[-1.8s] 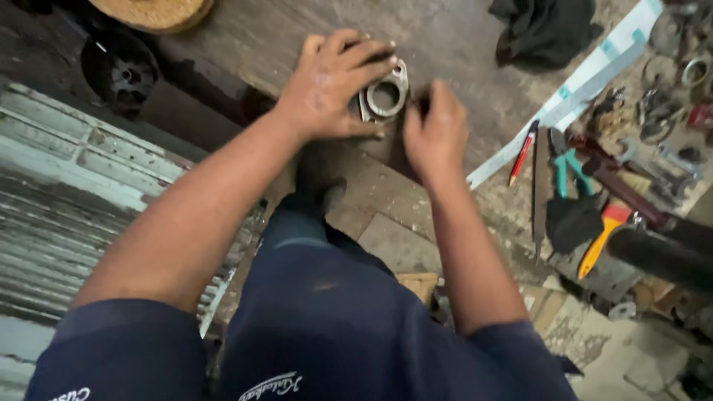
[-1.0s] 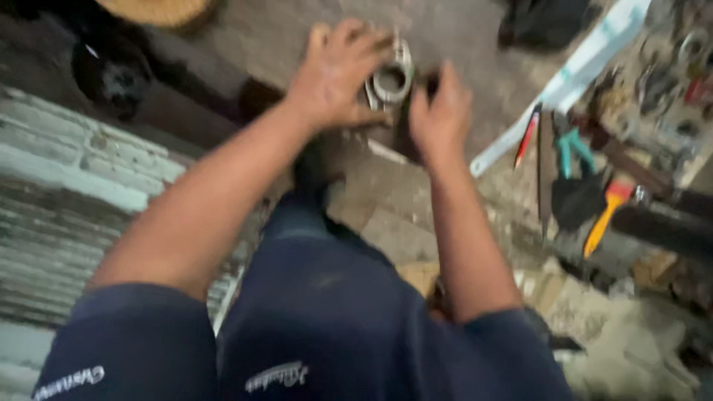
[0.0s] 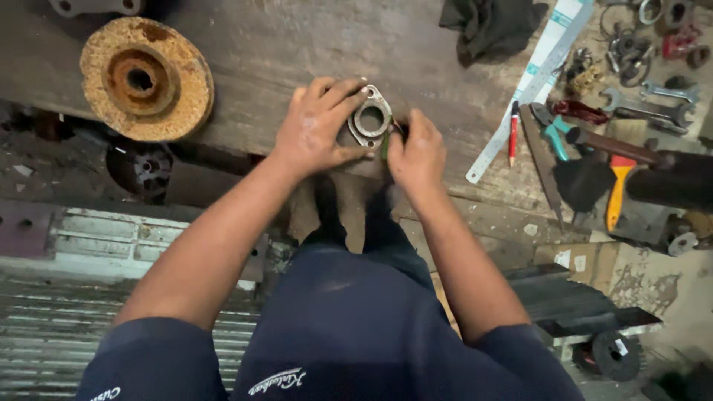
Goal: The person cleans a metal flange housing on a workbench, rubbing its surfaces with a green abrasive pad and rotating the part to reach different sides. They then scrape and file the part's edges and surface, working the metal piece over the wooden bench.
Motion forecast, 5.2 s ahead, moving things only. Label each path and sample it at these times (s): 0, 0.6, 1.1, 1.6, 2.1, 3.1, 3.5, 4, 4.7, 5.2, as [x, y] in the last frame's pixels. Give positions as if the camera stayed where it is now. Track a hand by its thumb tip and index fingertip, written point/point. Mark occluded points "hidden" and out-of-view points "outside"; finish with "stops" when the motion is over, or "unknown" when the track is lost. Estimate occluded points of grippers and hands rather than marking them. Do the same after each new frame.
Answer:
green abrasive pad: [393, 136] [398, 123] [409, 123] [398, 118] [396, 106] [428, 127] [391, 119] [388, 130] [387, 138] [390, 119]
left hand: [366, 153]/[365, 91] [363, 155]/[360, 98] [367, 156]/[361, 79] [368, 149]/[365, 76] [369, 149]/[365, 80] [369, 153]/[359, 84] stops
right hand: [396, 127]/[406, 116] [395, 129]/[404, 120] [409, 114]/[419, 111] [396, 109]/[404, 105] [396, 106]/[405, 96] [427, 122]/[437, 123] [393, 115]/[403, 112] [391, 125]/[399, 118] [392, 127]/[402, 109] [391, 120]/[398, 115]

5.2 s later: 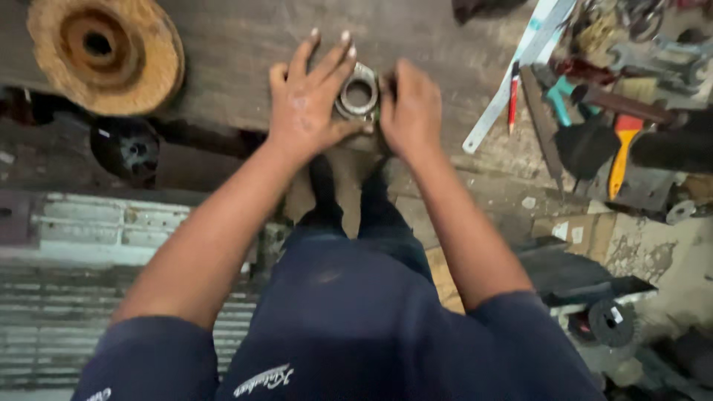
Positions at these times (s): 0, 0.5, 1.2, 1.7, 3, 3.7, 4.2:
green abrasive pad: [385, 88] [381, 77] [385, 106] [380, 79] [384, 97] [384, 106] [381, 110]
left hand: [366, 130]/[352, 55] [365, 129]/[350, 53] [361, 132]/[348, 55] [363, 129]/[347, 56] [361, 126]/[337, 64] [352, 127]/[353, 69] [353, 124]/[350, 65]
right hand: [386, 88]/[394, 82] [383, 87]/[391, 82] [384, 94]/[392, 81] [383, 83]/[392, 76] [383, 91]/[398, 87] [383, 108]/[391, 98] [383, 98]/[387, 90]

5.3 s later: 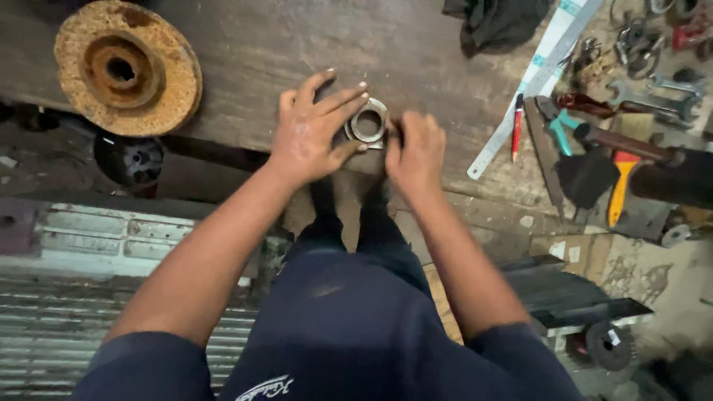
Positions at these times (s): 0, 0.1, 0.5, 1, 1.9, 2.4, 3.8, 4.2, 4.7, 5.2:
green abrasive pad: [393, 131] [392, 109] [390, 141] [390, 155] [392, 126] [396, 120] [393, 139] [396, 118] [396, 146] [392, 135]
right hand: [393, 134]/[397, 124] [393, 122]/[399, 114] [393, 135]/[396, 125] [393, 146]/[403, 142] [397, 131]/[408, 127] [399, 132]/[408, 125] [395, 130]/[409, 113] [397, 123]/[406, 113] [404, 140]/[416, 137] [397, 133]/[408, 136]

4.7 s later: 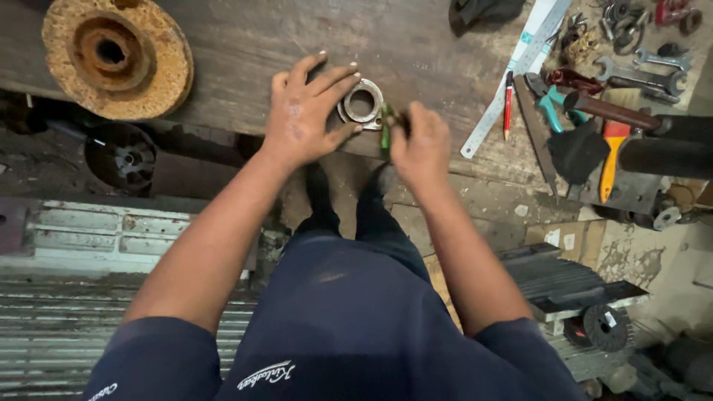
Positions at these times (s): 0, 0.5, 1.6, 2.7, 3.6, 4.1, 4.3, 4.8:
metal flange housing: [360, 104] [361, 103] [361, 103] [364, 104] [369, 99] stops
green abrasive pad: [389, 127] [385, 117] [388, 109] [419, 140] [390, 107] [398, 104] [393, 88] [392, 90]
left hand: [355, 131]/[356, 77] [357, 130]/[356, 76] [356, 127]/[356, 72] [362, 133]/[356, 78] [370, 125]/[367, 72] [376, 124]/[369, 70] stops
right hand: [397, 121]/[408, 117] [390, 115]/[401, 117] [390, 119]/[398, 114] [416, 140]/[427, 138] [390, 95]/[397, 88] [396, 93]/[407, 83] stops

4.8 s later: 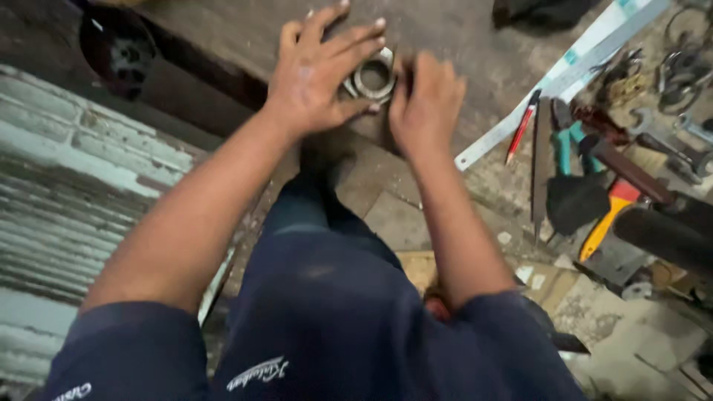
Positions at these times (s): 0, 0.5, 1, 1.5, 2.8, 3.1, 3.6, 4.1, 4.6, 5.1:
green abrasive pad: [401, 78] [398, 105] [404, 82] [411, 76] [421, 102] [411, 67] [407, 67] [409, 69] [402, 75] [413, 68]
left hand: [373, 106]/[376, 41] [371, 104]/[381, 39] [371, 105]/[380, 41] [377, 104]/[380, 38] [377, 104]/[379, 38] [376, 100]/[379, 36] [377, 104]/[366, 30] [372, 99]/[376, 32] stops
right hand: [402, 80]/[412, 74] [403, 95]/[414, 86] [405, 80]/[417, 60] [418, 78]/[433, 54] [427, 103]/[440, 98] [409, 78]/[428, 40] [408, 72]/[416, 47] [408, 72]/[418, 52] [407, 78]/[417, 47] [409, 80]/[432, 41]

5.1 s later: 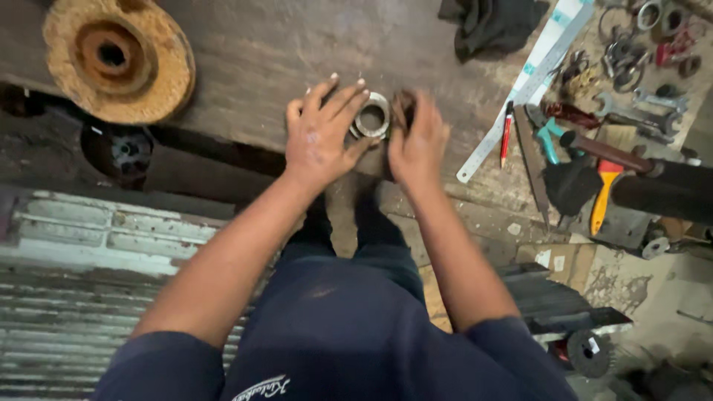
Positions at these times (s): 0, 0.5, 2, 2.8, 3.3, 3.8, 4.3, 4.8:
green abrasive pad: [401, 111] [401, 109] [400, 102] [399, 128] [398, 133] [407, 137] [399, 128] [398, 139]
right hand: [400, 121]/[411, 87] [400, 115]/[415, 86] [402, 103]/[415, 71] [401, 121]/[411, 112] [402, 119]/[414, 114] [413, 125]/[426, 127] [400, 122]/[412, 119] [402, 127]/[408, 124]

